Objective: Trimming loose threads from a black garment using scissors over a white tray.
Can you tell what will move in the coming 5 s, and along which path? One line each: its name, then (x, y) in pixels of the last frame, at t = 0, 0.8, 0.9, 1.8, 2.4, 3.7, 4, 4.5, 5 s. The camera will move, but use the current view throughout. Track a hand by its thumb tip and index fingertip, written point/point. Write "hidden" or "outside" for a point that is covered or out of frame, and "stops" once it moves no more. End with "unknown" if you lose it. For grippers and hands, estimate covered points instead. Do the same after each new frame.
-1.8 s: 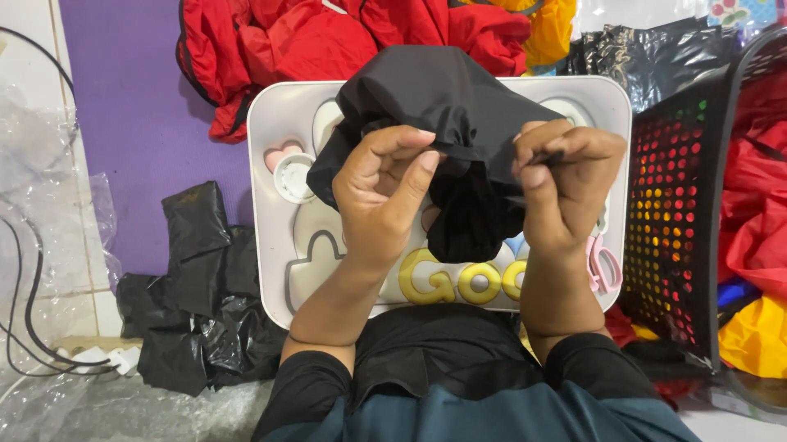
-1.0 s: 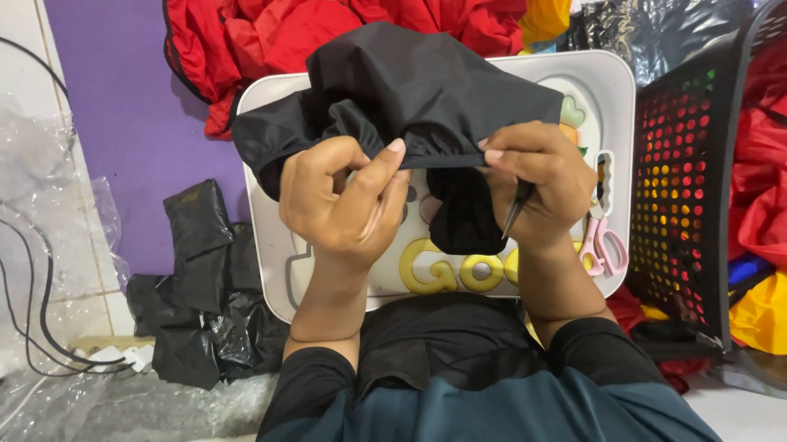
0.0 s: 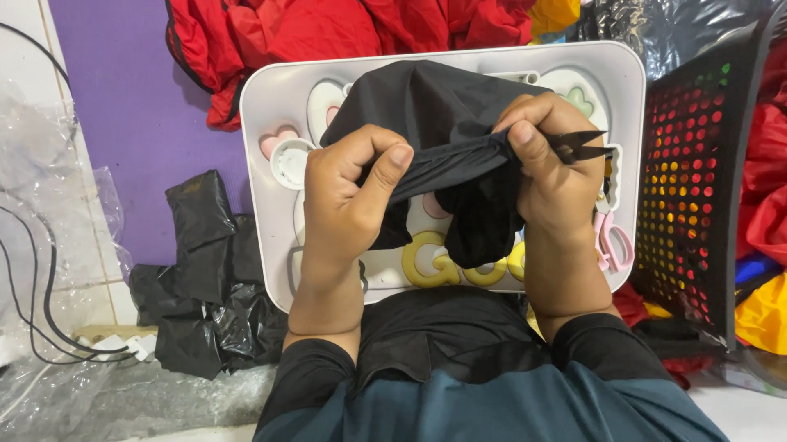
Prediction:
black garment: (437, 135) (431, 119) (427, 118) (428, 121) (453, 122) (438, 125) (439, 127) (442, 127) (435, 134)
black thread snips: (575, 146) (553, 165) (538, 166) (498, 214) (535, 206) (555, 179) (518, 213) (546, 185) (549, 156)
left hand: (402, 144)/(416, 174) (445, 158)/(447, 149) (431, 149)/(432, 141) (439, 147)/(435, 167) (388, 133)/(398, 169) (415, 148)/(417, 161) (447, 163)/(447, 186) (423, 150)/(417, 181) (318, 134)/(324, 158)
right hand: (517, 123)/(500, 133) (487, 141)/(484, 131) (472, 152)/(486, 121) (489, 144)/(486, 154) (537, 123)/(540, 149) (504, 128)/(520, 116) (491, 141)/(493, 151) (547, 123)/(540, 144) (501, 129)/(504, 125)

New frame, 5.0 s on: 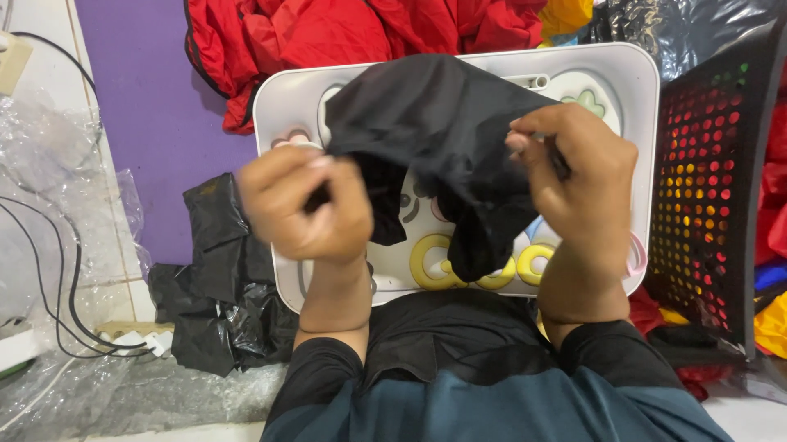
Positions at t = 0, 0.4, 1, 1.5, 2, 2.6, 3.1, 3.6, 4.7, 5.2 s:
black garment: (440, 135) (355, 159) (387, 135) (430, 135) (429, 126) (438, 144) (441, 143) (436, 123) (446, 113) (454, 125)
black thread snips: (556, 157) (541, 176) (517, 205) (564, 195) (569, 173) (586, 120) (538, 154) (514, 191) (545, 181) (535, 183)
left hand: (325, 135)/(331, 158) (280, 224)/(258, 253) (466, 165)/(469, 189) (405, 151)/(407, 180) (421, 156)/(422, 141) (400, 165)/(396, 179) (408, 147)/(417, 135) (438, 147)/(439, 154) (430, 151)/(473, 136) (477, 178)/(475, 167)
right hand: (508, 130)/(511, 126) (456, 188)/(419, 159) (484, 156)/(481, 165) (555, 128)/(552, 150) (529, 129)/(536, 130) (549, 125)/(545, 119) (502, 131)/(504, 121) (492, 134)/(503, 150) (550, 128)/(539, 147) (514, 148)/(518, 144)

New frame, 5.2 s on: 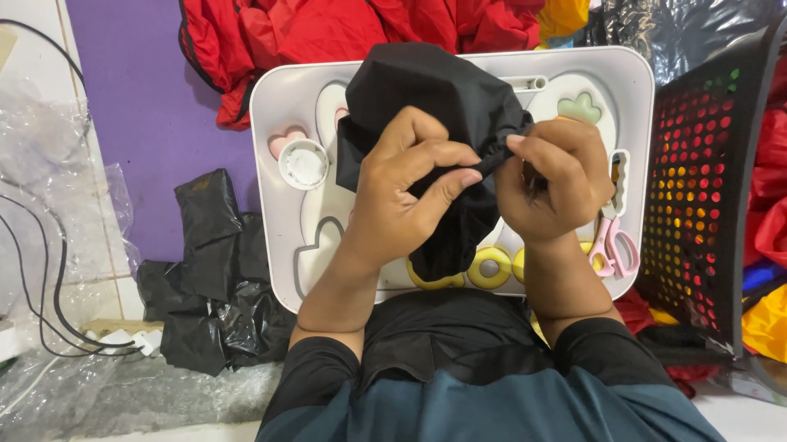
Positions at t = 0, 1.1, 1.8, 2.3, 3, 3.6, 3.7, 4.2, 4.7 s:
black garment: (453, 123) (463, 137) (466, 137) (448, 110) (455, 141) (450, 117) (450, 117) (436, 102) (433, 103)
black thread snips: (532, 182) (546, 162) (518, 185) (495, 196) (509, 186) (518, 184) (522, 181) (528, 177) (524, 149)
left hand: (476, 176)/(474, 165) (449, 161)/(450, 147) (472, 165)/(465, 125) (476, 160)/(471, 150) (471, 154)/(466, 134) (474, 165)/(467, 150) (479, 168)/(471, 151) (489, 166)/(481, 152) (474, 149)/(470, 140)
right hand: (512, 147)/(517, 143) (508, 158)/(512, 100) (474, 158)/(483, 152) (478, 140)/(490, 155) (477, 148)/(484, 148) (484, 145)/(483, 152) (487, 143)/(489, 151) (497, 145)/(501, 149) (489, 144)/(495, 142)

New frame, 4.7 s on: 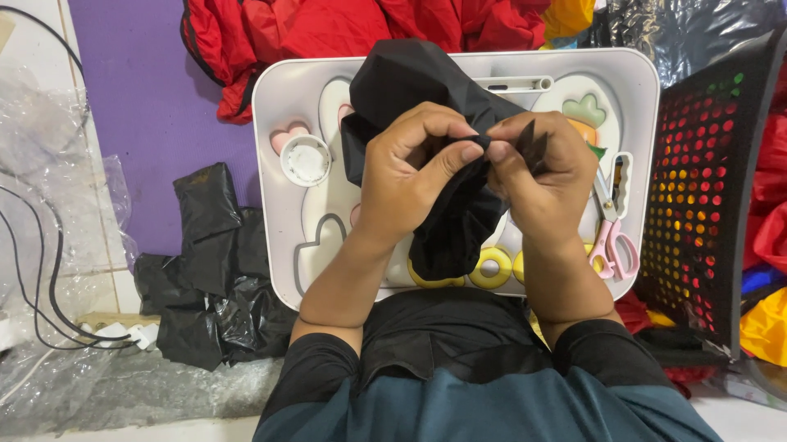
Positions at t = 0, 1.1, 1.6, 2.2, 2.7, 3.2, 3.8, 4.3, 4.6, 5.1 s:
black garment: (440, 98) (449, 107) (464, 127) (450, 108) (453, 106) (461, 144) (469, 132) (461, 119) (455, 120) (464, 105)
black thread snips: (531, 147) (491, 144) (524, 138) (496, 149) (495, 152) (531, 143) (536, 149) (506, 169) (502, 172) (553, 207)
left hand: (482, 146)/(477, 137) (467, 133)/(458, 131) (466, 132)/(460, 133) (469, 141)/(471, 141) (468, 144)/(474, 143) (461, 143)/(467, 128) (469, 157)/(469, 145) (470, 163)/(467, 157) (474, 171)/(472, 163) (500, 172)/(497, 158)
right hand: (496, 142)/(502, 139) (492, 149)/(493, 120) (516, 149)/(525, 112) (499, 158)/(498, 128) (499, 161)/(495, 135) (512, 155)/(518, 111) (522, 164)/(531, 122) (497, 189)/(508, 150) (497, 193)/(503, 155) (489, 176)/(498, 167)

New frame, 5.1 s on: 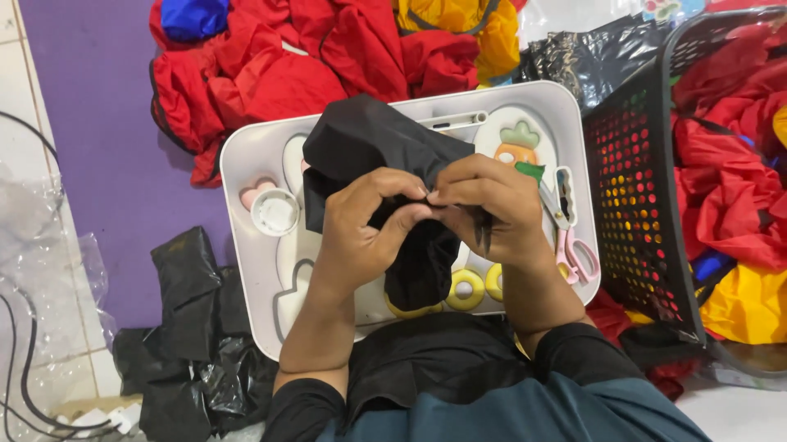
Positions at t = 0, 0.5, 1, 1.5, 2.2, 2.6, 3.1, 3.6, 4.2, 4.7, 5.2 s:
black garment: (393, 153) (405, 161) (406, 176) (397, 173) (381, 174) (387, 177) (384, 184) (382, 177) (374, 179) (392, 165) (394, 172)
black thread snips: (483, 228) (472, 222) (493, 212) (523, 197) (457, 233) (502, 224) (513, 216) (534, 199) (500, 190) (470, 237) (515, 210)
left hand: (432, 205)/(428, 193) (389, 183)/(412, 190) (356, 179)/(373, 195) (309, 190)/(330, 210) (364, 180)/(370, 197) (321, 205)/(330, 214) (323, 214)/(292, 229) (265, 213)/(264, 220) (282, 189)/(306, 193) (372, 186)/(394, 211) (342, 192)/(344, 201)
right hand: (426, 209)/(431, 201) (435, 185)/(435, 182) (471, 159)/(471, 162) (501, 145)/(501, 156) (415, 195)/(432, 174) (485, 166)/(485, 171) (477, 170)/(493, 178) (490, 156)/(503, 161) (446, 167)/(471, 134) (445, 169)/(445, 183) (494, 157)/(505, 160)

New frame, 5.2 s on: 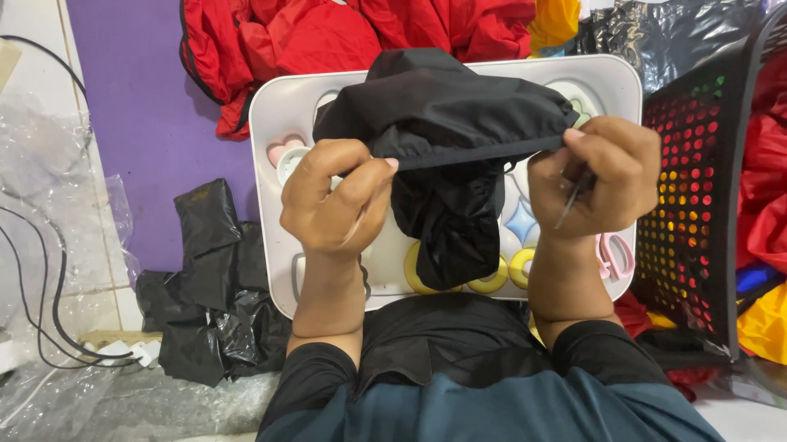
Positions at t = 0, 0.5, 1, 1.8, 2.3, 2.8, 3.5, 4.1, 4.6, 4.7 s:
black garment: (445, 138) (441, 138) (451, 130) (444, 139) (441, 123) (444, 136) (440, 147) (437, 131) (424, 131) (420, 125)
black thread snips: (575, 194) (572, 181) (522, 228) (589, 190) (584, 198) (574, 196) (654, 144) (584, 192) (587, 201) (555, 193)
left hand: (385, 154)/(389, 164) (394, 158)/(401, 163) (430, 154)/(435, 174) (364, 159)/(363, 177) (388, 148)/(386, 172) (427, 155)/(417, 143) (400, 157)/(401, 182) (387, 145)/(389, 155) (387, 148)/(391, 157) (391, 139)/(397, 150)
right hand: (560, 131)/(575, 136) (546, 139)/(556, 136) (515, 153)/(505, 168) (569, 140)/(584, 151) (511, 154)/(573, 145) (528, 176)/(536, 166) (598, 138)/(600, 135) (579, 112)/(582, 139) (590, 114)/(585, 142) (500, 152)/(530, 138)

